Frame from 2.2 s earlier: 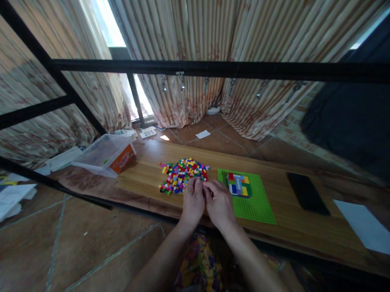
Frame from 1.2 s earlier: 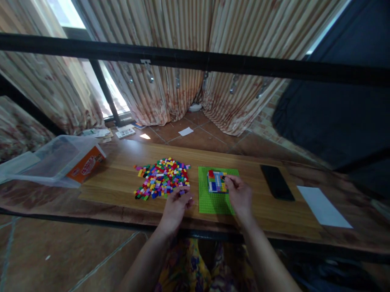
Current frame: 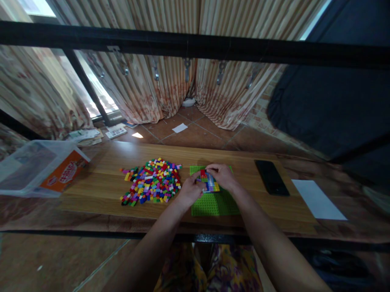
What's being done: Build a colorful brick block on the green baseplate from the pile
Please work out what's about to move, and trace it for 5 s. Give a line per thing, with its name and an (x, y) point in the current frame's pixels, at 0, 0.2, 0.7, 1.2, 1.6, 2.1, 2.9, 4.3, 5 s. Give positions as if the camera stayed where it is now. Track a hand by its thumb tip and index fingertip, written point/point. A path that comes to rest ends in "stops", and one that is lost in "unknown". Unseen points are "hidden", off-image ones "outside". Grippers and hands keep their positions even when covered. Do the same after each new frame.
long white brick: hidden hidden (195, 195) (190, 215) (183, 242) (179, 263) hidden hidden hidden
small yellow brick: hidden hidden hidden (186, 217) (189, 244) (188, 259) hidden hidden hidden
small purple brick: hidden hidden hidden (186, 211) (196, 241) (195, 262) hidden hidden hidden
left hand: (206, 186)/(208, 174) (206, 183)/(206, 175) (194, 191)/(196, 182) (193, 218)/(191, 191) (188, 245)/(193, 203) (193, 278)/(194, 270) (160, 200)/(163, 207) (153, 182)/(155, 192) (155, 179)/(157, 183)
right hand: (207, 170)/(204, 171) (207, 170)/(204, 171) (208, 193)/(203, 186) (196, 213)/(192, 213) (194, 252)/(189, 239) (194, 272)/(191, 250) (161, 201)/(160, 201) (165, 181)/(162, 179) (165, 178)/(160, 175)

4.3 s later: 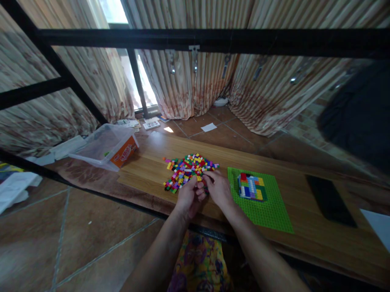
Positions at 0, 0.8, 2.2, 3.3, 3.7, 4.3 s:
small orange brick: hidden hidden hidden (197, 181) (211, 198) hidden
left hand: (198, 173)/(198, 183) (197, 171)/(199, 176) (174, 169)/(176, 171) (199, 184)/(200, 181) (219, 203)/(214, 199) (197, 181)/(198, 180)
right hand: (206, 175)/(201, 173) (205, 173)/(200, 169) (210, 184)/(206, 182) (200, 181)/(198, 177) (216, 198)/(212, 200) (264, 188)/(260, 185)

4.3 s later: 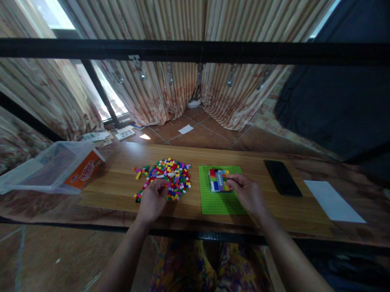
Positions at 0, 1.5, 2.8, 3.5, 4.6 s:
left hand: (167, 188)/(169, 186) (213, 171)/(217, 170) (147, 212)/(149, 207) (140, 204)/(139, 202) (127, 197)/(132, 200)
right hand: (227, 181)/(226, 179) (216, 172)/(216, 170) (220, 190)/(226, 172) (190, 211)/(188, 203) (150, 169)/(143, 167)

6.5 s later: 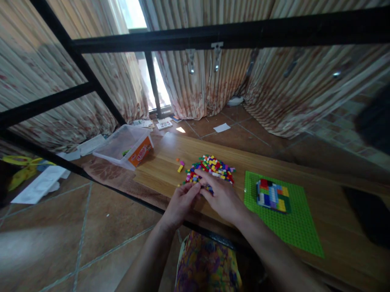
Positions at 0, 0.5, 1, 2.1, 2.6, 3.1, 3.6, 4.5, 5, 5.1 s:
left hand: (202, 184)/(201, 195) (213, 184)/(207, 191) (204, 176)/(205, 172) (229, 212)/(237, 199) (185, 198)/(186, 188) (186, 176)/(180, 169) (188, 172)/(185, 165) (190, 164)/(190, 162) stops
right hand: (201, 189)/(192, 171) (241, 200)/(239, 193) (245, 202)/(241, 198) (244, 208)/(236, 200) (245, 191)/(236, 187) (227, 180)/(221, 176) (209, 178)/(205, 178) (280, 186)/(272, 186) (272, 184)/(268, 184) (272, 184)/(268, 184)

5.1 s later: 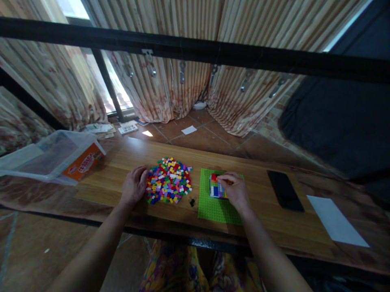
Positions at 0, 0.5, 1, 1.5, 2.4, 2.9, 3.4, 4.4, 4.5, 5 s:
small lilac brick: hidden hidden hidden hidden hidden (213, 177) (221, 177) stops
right hand: (219, 178)/(217, 179) (219, 178)/(218, 175) (217, 199)/(218, 169) (212, 188)/(208, 173) (178, 181)/(179, 178) (214, 179)/(212, 177) (222, 179)/(219, 179) (223, 180)/(219, 176) (223, 179)/(218, 176) (193, 202)/(184, 198)

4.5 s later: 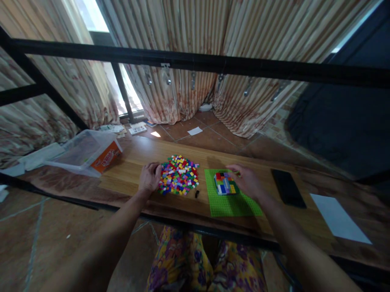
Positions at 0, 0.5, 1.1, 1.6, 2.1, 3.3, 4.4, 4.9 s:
small yellow brick: hidden hidden hidden (195, 178) (195, 178) (211, 179) (226, 176) hidden
right hand: (228, 173)/(223, 171) (200, 194)/(192, 190) (201, 183)/(197, 184) (196, 181)/(193, 178) (196, 180)/(193, 180) (211, 181)/(208, 177) (230, 177)/(224, 179) (231, 179)/(225, 176)

